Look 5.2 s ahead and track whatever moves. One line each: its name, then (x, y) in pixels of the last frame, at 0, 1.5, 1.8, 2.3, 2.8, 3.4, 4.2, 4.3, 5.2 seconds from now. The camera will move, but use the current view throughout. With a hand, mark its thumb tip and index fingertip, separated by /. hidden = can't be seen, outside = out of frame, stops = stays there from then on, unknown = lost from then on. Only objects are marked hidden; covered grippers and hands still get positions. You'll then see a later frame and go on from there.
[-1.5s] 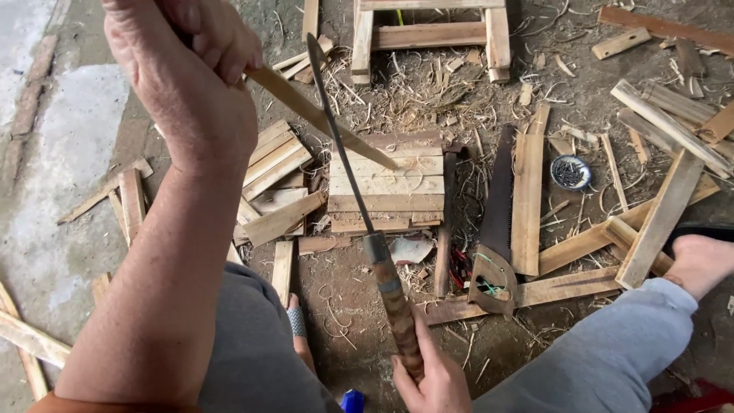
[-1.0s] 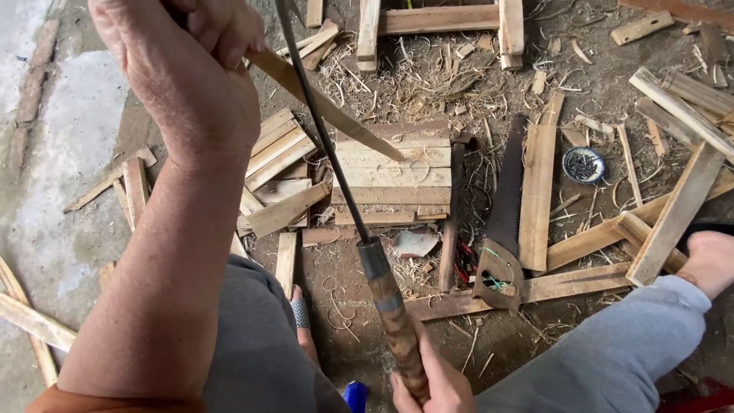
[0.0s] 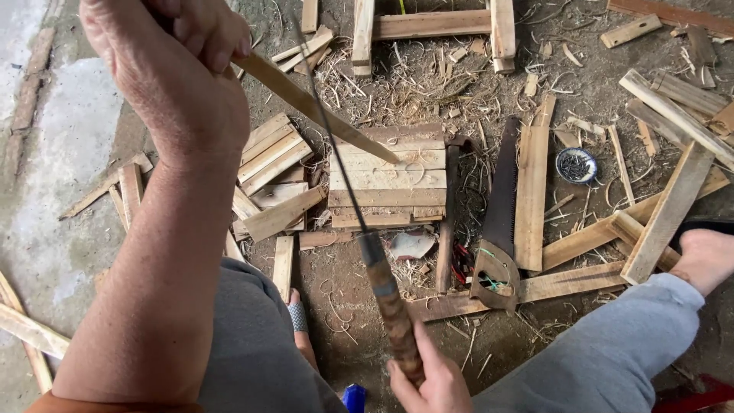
long curved wooden stick: (270, 76) (258, 77) (255, 82) (250, 78) (257, 76) (251, 81) (246, 83) (251, 86) (241, 79)
left hand: outside/(164, 22) outside/(153, 36) outside/(148, 33) outside/(152, 34) outside/(145, 27) outside/(145, 41) outside/(147, 44) outside/(146, 40) outside/(136, 43)
right hand: (389, 366)/(410, 306) (385, 369)/(406, 308) (385, 360)/(405, 300) (392, 348)/(411, 293) (392, 348)/(410, 297) (390, 348)/(409, 293) (389, 342)/(403, 293) (388, 354)/(403, 300) (387, 342)/(404, 292)

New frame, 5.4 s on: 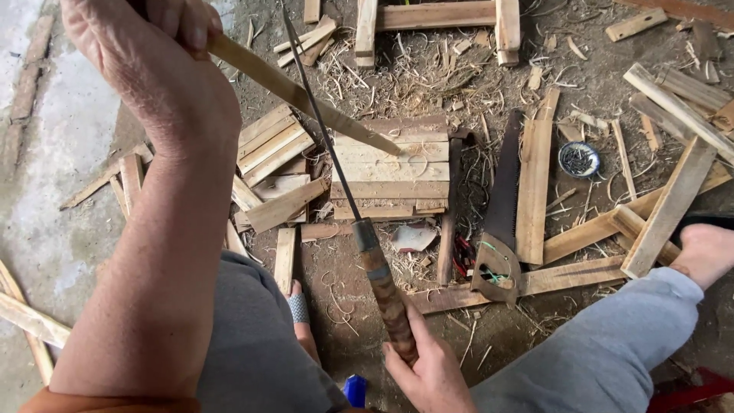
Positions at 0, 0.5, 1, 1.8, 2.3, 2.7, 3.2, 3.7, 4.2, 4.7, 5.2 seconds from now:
hooked machete with wooden handle: (364, 233) (366, 232) (366, 234) (367, 232) (368, 231) (385, 224) (374, 229) (371, 236) (369, 239) (377, 248) (375, 242)
long curved wooden stick: (250, 64) (251, 63) (258, 64) (250, 68) (248, 70) (249, 68) (256, 70) (254, 70) (256, 73) (258, 73) (268, 75)
left hand: outside/(133, 10) outside/(153, 36) outside/(149, 24) outside/(149, 27) outside/(145, 33) outside/(145, 29) outside/(148, 26) outside/(147, 28) outside/(155, 36) outside/(170, 42) outside/(176, 41)
right hand: (386, 349)/(403, 291) (387, 351)/(401, 296) (387, 352)/(403, 296) (387, 348)/(405, 293) (389, 346)/(403, 296) (397, 334)/(409, 293) (391, 342)/(397, 304) (389, 354)/(400, 311) (389, 354)/(405, 303) (394, 369)/(414, 306) (393, 360)/(412, 304)

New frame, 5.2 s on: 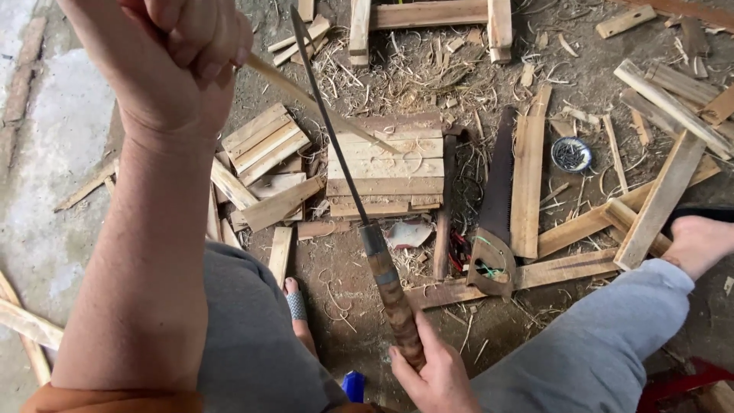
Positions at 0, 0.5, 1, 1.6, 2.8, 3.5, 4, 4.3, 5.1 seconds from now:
hooked machete with wooden handle: (372, 237) (382, 233) (389, 225) (373, 229) (373, 241) (379, 236) (384, 227) (367, 245) (386, 215)
long curved wooden stick: (262, 67) (263, 67) (266, 61) (253, 59) (270, 68) (270, 59) (265, 64) (258, 65) (195, 57)
left hand: outside/(170, 34) outside/(178, 38) outside/(170, 34) outside/(144, 35) outside/(181, 39) outside/(177, 35) outside/(175, 35) outside/(165, 31) outside/(101, 28)
right hand: (391, 353)/(409, 298) (396, 343)/(406, 293) (401, 333)/(421, 283) (390, 339)/(400, 295) (393, 352)/(409, 297) (395, 352)/(409, 297) (399, 339)/(403, 297) (390, 362)/(407, 301) (396, 308)/(415, 268)

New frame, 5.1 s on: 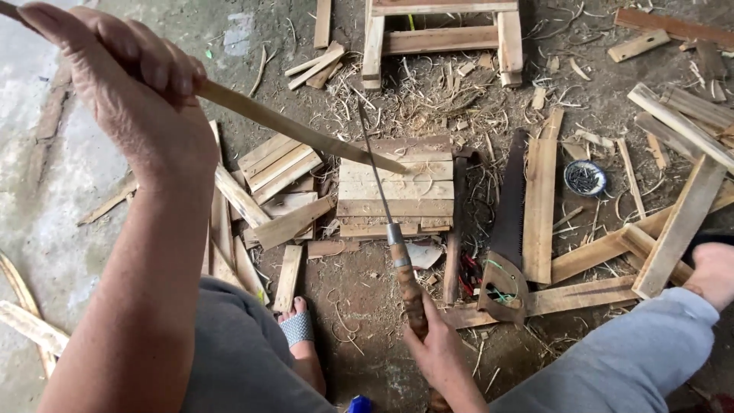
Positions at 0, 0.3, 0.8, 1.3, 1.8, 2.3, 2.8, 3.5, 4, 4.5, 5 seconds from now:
hooked machete with wooden handle: (395, 234) (348, 246) (355, 241) (364, 238) (371, 238) (394, 232) (391, 234) (363, 244) (380, 238) (378, 239) (388, 236)
long curved wooden stick: (212, 92) (209, 92) (209, 97) (218, 98) (216, 99) (221, 100) (229, 97) stops
left hand: (48, 19)/(128, 67) (38, 21)/(123, 77) (38, 33)/(127, 96) (40, 27)/(121, 83) (41, 31)/(126, 83) (53, 29)/(131, 84) (69, 22)/(135, 77) (80, 25)/(140, 83) (84, 27)/(136, 80) (82, 26)/(133, 74) (82, 22)/(138, 80)
right hand: (403, 329)/(424, 288) (372, 361)/(386, 303) (380, 351)/(387, 305) (384, 345)/(393, 300) (386, 341)/(401, 298) (403, 330)/(423, 289) (398, 333)/(416, 296) (385, 359)/(401, 305) (396, 341)/(410, 297) (392, 344)/(402, 304) (396, 336)/(412, 295)

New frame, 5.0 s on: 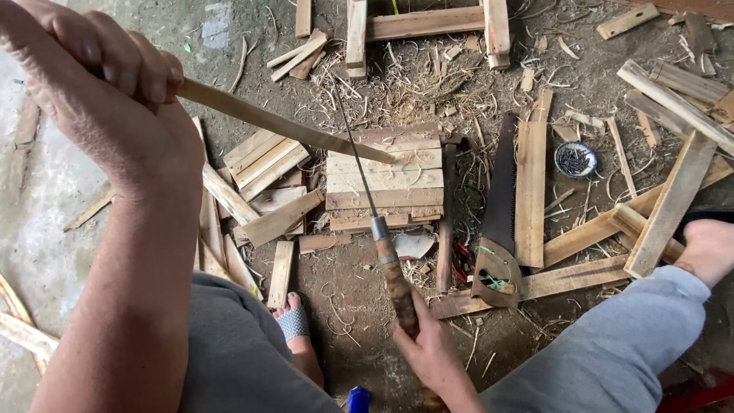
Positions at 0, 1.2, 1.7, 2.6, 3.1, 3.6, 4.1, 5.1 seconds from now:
hooked machete with wooden handle: (380, 227) (387, 224) (399, 222) (413, 217) (382, 206) (388, 207) (393, 205) (398, 205)
long curved wooden stick: (198, 93) (200, 91) (201, 92) (211, 64) (239, 60) (246, 61) (249, 63) (240, 67)
left hand: (17, 15)/(95, 77) (22, 18)/(89, 61) (24, 21)/(92, 64) outside/(209, 55) outside/(261, 65) (253, 0)/(270, 70) (275, 13)/(278, 73) (238, 4)/(248, 68)
right hand: (391, 327)/(407, 286) (398, 313)/(404, 289) (403, 304)/(406, 282) (416, 307)/(424, 273) (392, 298)/(409, 262) (394, 294)/(402, 268) (393, 294)/(404, 263) (405, 286)/(410, 261)

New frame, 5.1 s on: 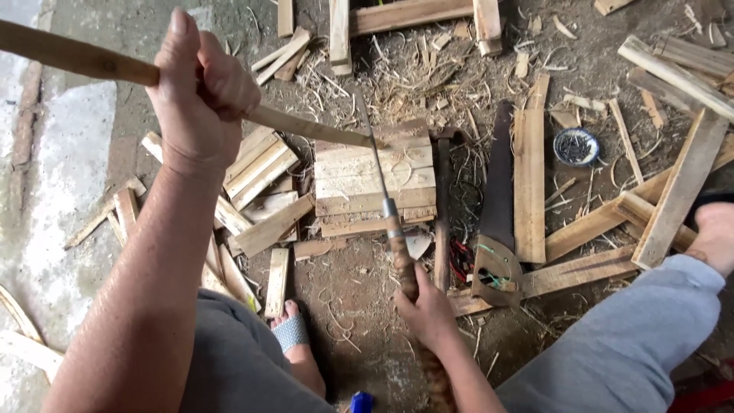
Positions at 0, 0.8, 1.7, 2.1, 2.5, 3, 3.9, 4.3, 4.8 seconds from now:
hooked machete with wooden handle: (390, 210) (380, 200) (384, 196) (390, 204) (400, 207) (402, 209) (391, 206) (391, 198) (402, 211)
long curved wooden stick: (195, 88) (209, 88) (213, 78) (212, 85) (209, 83) (215, 83) (222, 84) (221, 83) (228, 68)
left hand: (182, 23)/(206, 88) (182, 15)/(204, 80) (215, 21)/(225, 85) (213, 18)/(225, 82) (200, 16)/(216, 81) (207, 12)/(223, 79) (231, 21)/(235, 85) (231, 23)/(237, 85) (262, 27)/(260, 38)
right hand: (401, 294)/(406, 267) (387, 288)/(403, 255) (391, 290)/(408, 249) (400, 286)/(412, 253) (404, 281)/(417, 251) (406, 282)/(417, 254) (402, 289)/(404, 263) (394, 289)/(412, 251) (405, 286)/(409, 267)

